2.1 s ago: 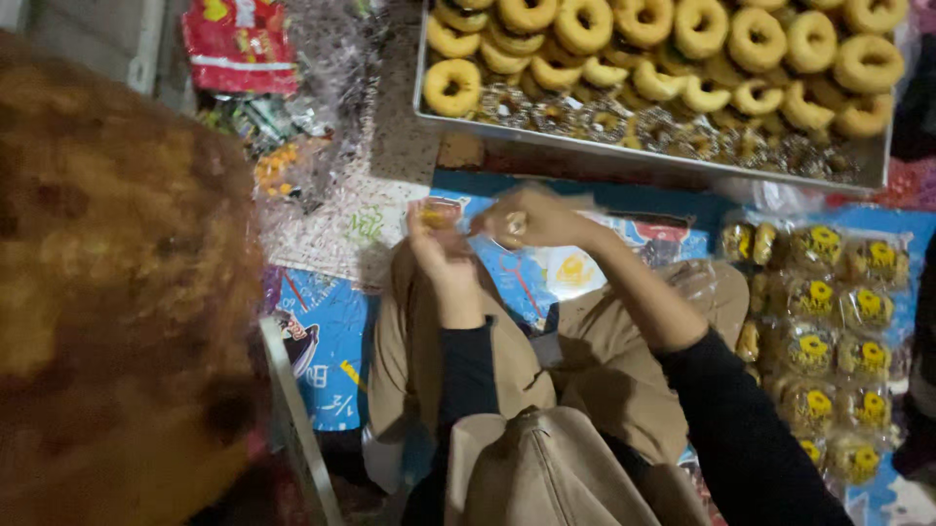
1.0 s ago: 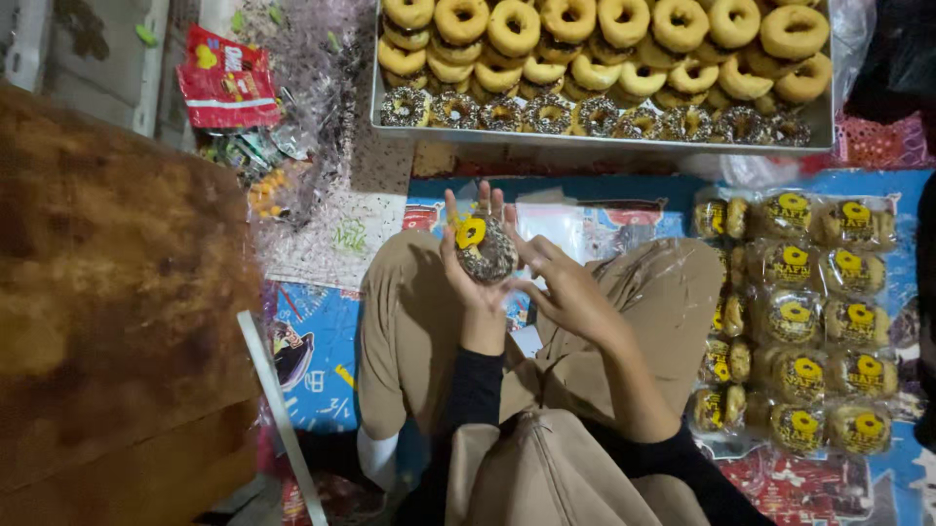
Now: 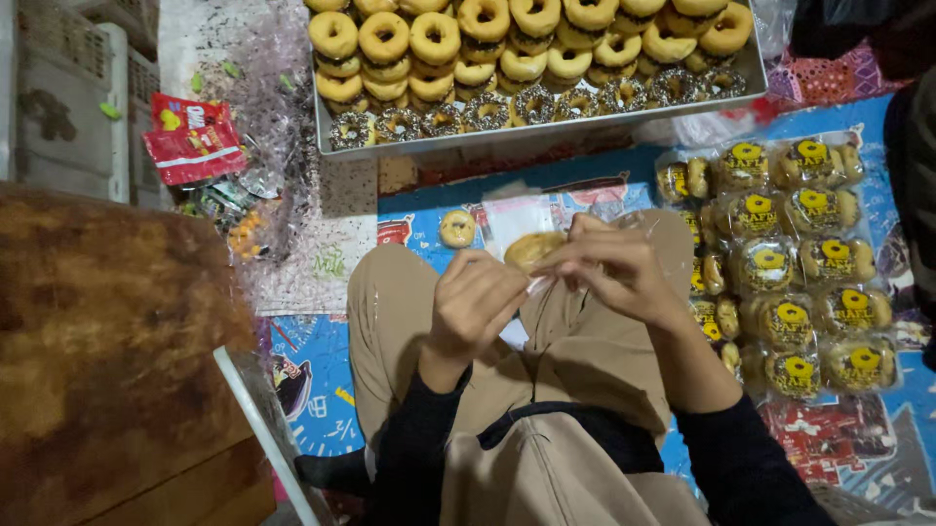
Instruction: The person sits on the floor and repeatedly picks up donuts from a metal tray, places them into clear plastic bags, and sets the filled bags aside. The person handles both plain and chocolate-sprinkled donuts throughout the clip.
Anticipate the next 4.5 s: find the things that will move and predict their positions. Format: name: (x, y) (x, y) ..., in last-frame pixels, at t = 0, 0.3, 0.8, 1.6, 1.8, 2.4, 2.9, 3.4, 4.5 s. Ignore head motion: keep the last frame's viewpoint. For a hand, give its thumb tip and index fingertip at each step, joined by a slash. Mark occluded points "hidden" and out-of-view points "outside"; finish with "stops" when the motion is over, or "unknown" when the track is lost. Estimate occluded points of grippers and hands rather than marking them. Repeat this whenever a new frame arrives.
chocolate-sprinkled donut: (535, 253) (513, 263) (425, 271) (449, 219) stops
chocolate-sprinkled donut: (434, 37) (434, 37) (434, 37) (434, 37) (434, 37) (434, 37) (459, 19) (481, 128) (491, 252)
clear plastic bag with yellow logo: (532, 257) (511, 268) (425, 270) (449, 221) stops
clear plastic bag with yellow logo: hidden hidden hidden (518, 248) (516, 247) (517, 232) (379, 243) (416, 221) (470, 243)
left hand: (529, 288)/(521, 278) (497, 283)/(493, 274) (393, 240)/(393, 242) (442, 228)/(423, 214) (461, 223)/(445, 206) (513, 224)/(496, 196) (354, 246)/(365, 236) (392, 223)/(413, 201) (494, 267)/(492, 228)
right hand: (555, 272)/(546, 255) (522, 271)/(522, 254) (443, 242)/(440, 239) (507, 230)/(501, 214) (504, 222)/(505, 217) (514, 232)/(512, 184) (437, 28)/outside (464, 148)/(476, 101) (527, 268)/(533, 251)

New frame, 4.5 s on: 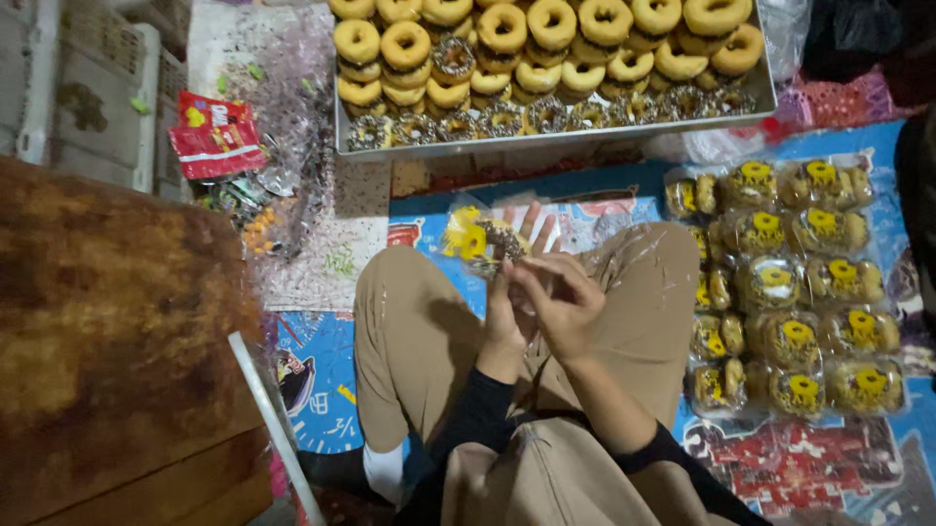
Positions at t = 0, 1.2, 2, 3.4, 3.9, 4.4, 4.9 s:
chocolate-sprinkled donut: (497, 248) (437, 279) (449, 235) (457, 214) stops
chocolate-sprinkled donut: (503, 28) (503, 28) hidden (479, 15) (456, 226) (474, 228) (530, 263)
clear plastic bag with yellow logo: (477, 237) (438, 277) (450, 238) (456, 216) stops
clear plastic bag with yellow logo: hidden hidden (523, 258) (398, 222) (451, 223) (476, 231) (532, 268)
left hand: (500, 261)/(499, 224) (419, 257)/(419, 254) (435, 241)/(426, 247) (377, 223)/(389, 212) (416, 218)/(424, 190) (481, 235)/(488, 202) (516, 285)/(513, 273)
right hand: (532, 261)/(538, 245) (521, 257)/(518, 234) (516, 245)/(519, 236) (499, 40)/(499, 2) (469, 253)/(472, 206) (528, 240)/(533, 230) (575, 255)/(557, 248)

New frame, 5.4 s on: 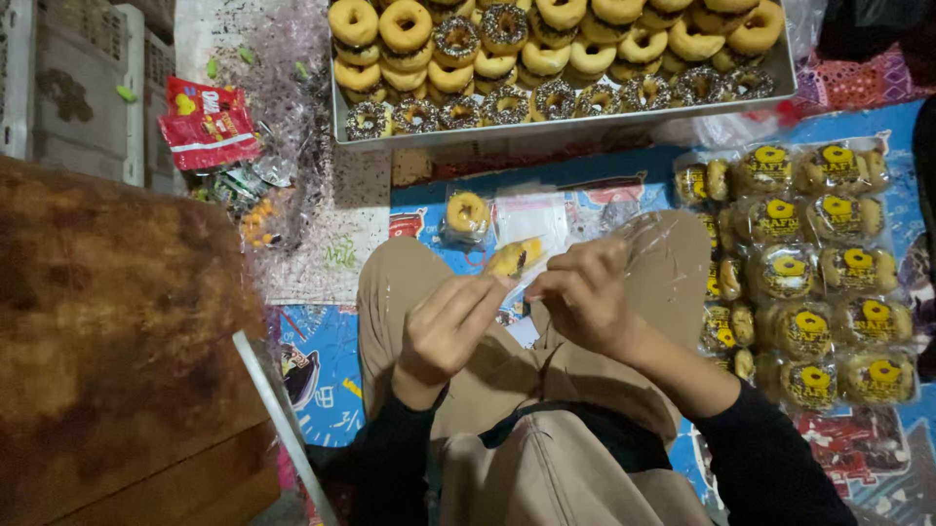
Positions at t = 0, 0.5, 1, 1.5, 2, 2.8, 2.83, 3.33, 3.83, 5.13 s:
chocolate-sprinkled donut: (472, 231) (472, 231) (472, 231) (472, 231) (472, 231) (472, 231) (472, 231) (472, 231) (469, 227) (896, 248)
chocolate-sprinkled donut: (467, 212) (467, 212) (467, 212) (467, 212) (471, 220) (783, 236) (842, 236) hidden hidden hidden
chocolate-sprinkled donut: (513, 260) (488, 259) (426, 267) (468, 286) (547, 256) (811, 244) (872, 237) (876, 192) (882, 177) (882, 177)
clear plastic bag with yellow logo: (472, 231) (472, 231) (472, 231) (472, 231) (472, 231) (472, 231) (472, 231) (472, 231) (469, 227) (900, 243)
clear plastic bag with yellow logo: (467, 216) (467, 216) (467, 216) (467, 216) (471, 221) (784, 235) (843, 235) hidden hidden hidden
clear plastic bag with yellow logo: (513, 264) (488, 264) (426, 263) (468, 286) (547, 256) (813, 244) (872, 238) (877, 190) (882, 177) (882, 177)
left hand: (494, 301)/(501, 276) (460, 287)/(463, 268) (395, 225)/(393, 228) (447, 276)/(437, 274) (482, 242)/(471, 192) (580, 264)/(603, 252) (572, 260)/(596, 249) (485, 276)/(486, 207) (466, 251)/(473, 206) (390, 257)/(408, 257)
right hand: (519, 284)/(531, 284) (522, 283)/(514, 267) (448, 234)/(448, 234) (484, 299)/(477, 274) (533, 276)/(552, 224) (769, 253)/(849, 226) (811, 239)/(898, 215) (862, 180)/(893, 168) unknown

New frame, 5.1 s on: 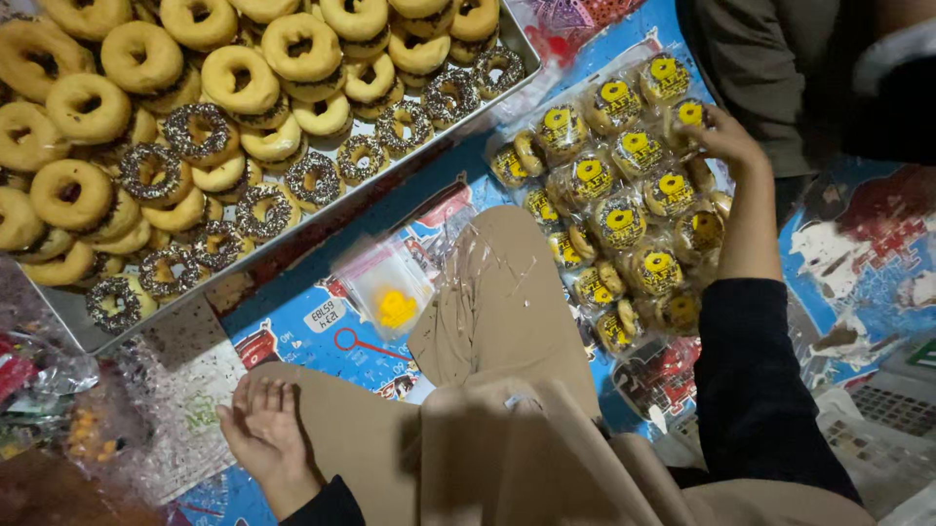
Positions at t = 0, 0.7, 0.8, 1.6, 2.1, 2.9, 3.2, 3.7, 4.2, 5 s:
chocolate-sprinkled donut: (238, 80) (238, 80) (238, 80) (238, 80) (195, 55) (295, 362) (348, 377) (354, 421) (239, 507) (292, 384)
clear plastic bag with yellow logo: (386, 292) (374, 285) (368, 286) (302, 286) (295, 306) (297, 356) (349, 377) (355, 424) (245, 504) (295, 386)
left hand: (221, 406)/(246, 387) (334, 316)/(343, 306) (333, 319)/(343, 308) (270, 284)/(274, 273) (265, 316)/(281, 296) (286, 368)/(276, 310) (321, 379)/(310, 343) (362, 464)/(347, 462) outside (273, 401)/(273, 410)
right hand: (677, 131)/(697, 107) (364, 285)/(355, 264) (365, 284)/(352, 257) (331, 303)/(314, 274) (206, 70)/(200, 9) (341, 373)/(335, 361) (364, 416)/(357, 406) (383, 446)/(369, 432) (321, 433)/(291, 419) (364, 297)/(370, 290)

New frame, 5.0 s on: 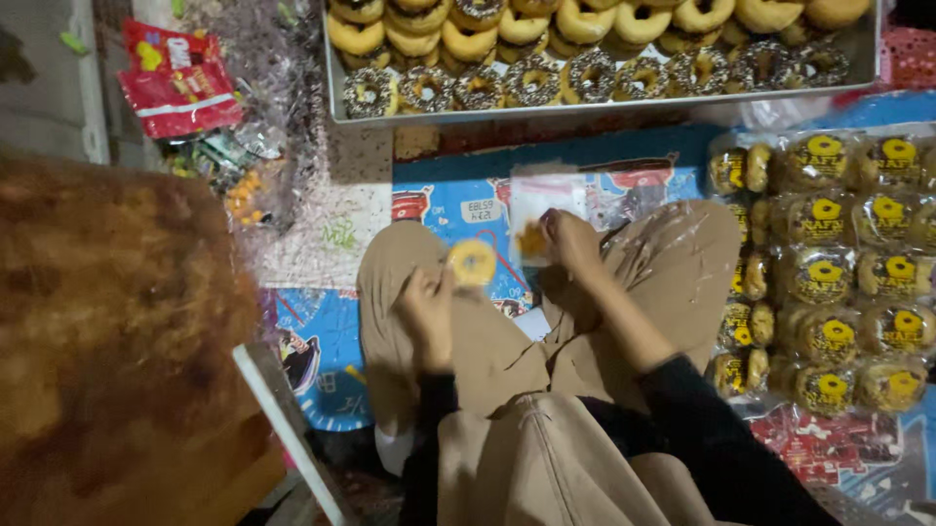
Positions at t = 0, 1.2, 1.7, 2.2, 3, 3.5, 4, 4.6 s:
chocolate-sprinkled donut: (471, 263) (492, 208) stops
chocolate-sprinkled donut: hidden outside outside (567, 261) (575, 300) (601, 304) (500, 301) (503, 314)
clear plastic bag with yellow logo: (471, 266) (492, 208) stops
clear plastic bag with yellow logo: (540, 229) (465, 221) (480, 218) (523, 225) (555, 282) (591, 301) (508, 293) (506, 311)
left hand: (448, 267)/(442, 274) (441, 214)/(446, 205) (448, 211)/(465, 203) (499, 233)/(515, 188) (524, 271)/(519, 246) (583, 336)/(581, 329) (492, 338)/(501, 321) (473, 348)/(473, 344)
right hand: (536, 233)/(541, 231) outside outside (562, 282)/(588, 241) (580, 319)/(577, 306) (603, 329)/(599, 309) (584, 295)/(583, 283) (549, 280)/(544, 268)

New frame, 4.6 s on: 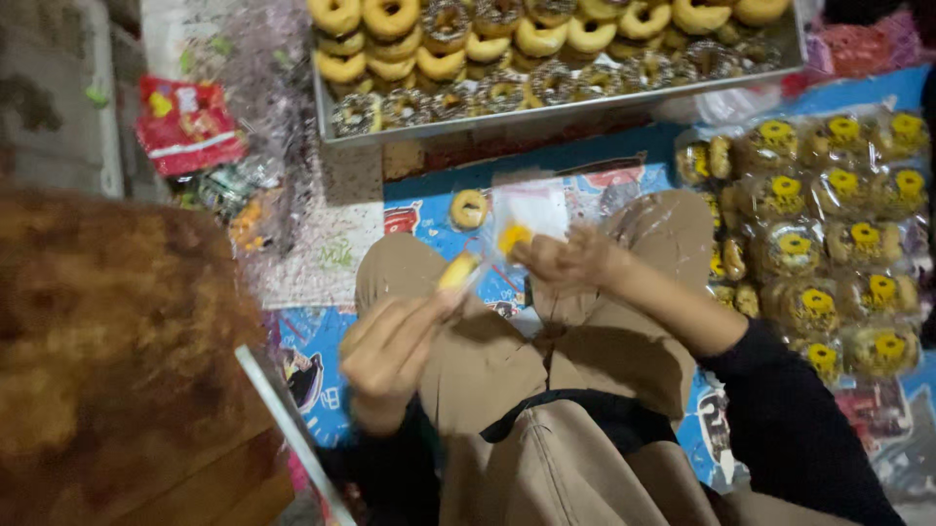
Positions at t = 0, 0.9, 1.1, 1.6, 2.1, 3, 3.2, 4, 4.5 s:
chocolate-sprinkled donut: (468, 209) (468, 209) (468, 209) (468, 209) (468, 209) (463, 219) (466, 239) (783, 250) hidden
chocolate-sprinkled donut: (458, 273) (492, 302) (479, 314) (477, 276) (436, 257) (546, 259) (560, 256) (798, 268) (906, 266)
clear plastic bag with yellow logo: (468, 209) (468, 209) (468, 209) (468, 209) (468, 209) (463, 219) (466, 239) (782, 250) hidden
clear plastic bag with yellow logo: (462, 273) (491, 305) (479, 314) (476, 275) (436, 254) (546, 259) (560, 256) (798, 268) (913, 263)
left hand: (436, 313)/(433, 305) (474, 320)/(472, 309) (464, 330)/(457, 323) (433, 235)/(435, 235) (401, 242)/(401, 243) (456, 242)/(467, 200) (478, 250)/(475, 229) (589, 248)/(636, 243) (420, 239)/(461, 216)
right hand: (510, 254)/(503, 242) (512, 320)/(503, 300) (570, 203)/(570, 190) (493, 227)/(479, 227) (468, 227)/(465, 229) (536, 278)/(548, 238) (541, 287)/(563, 226) (747, 289)/(838, 236) (883, 263)/(929, 237)

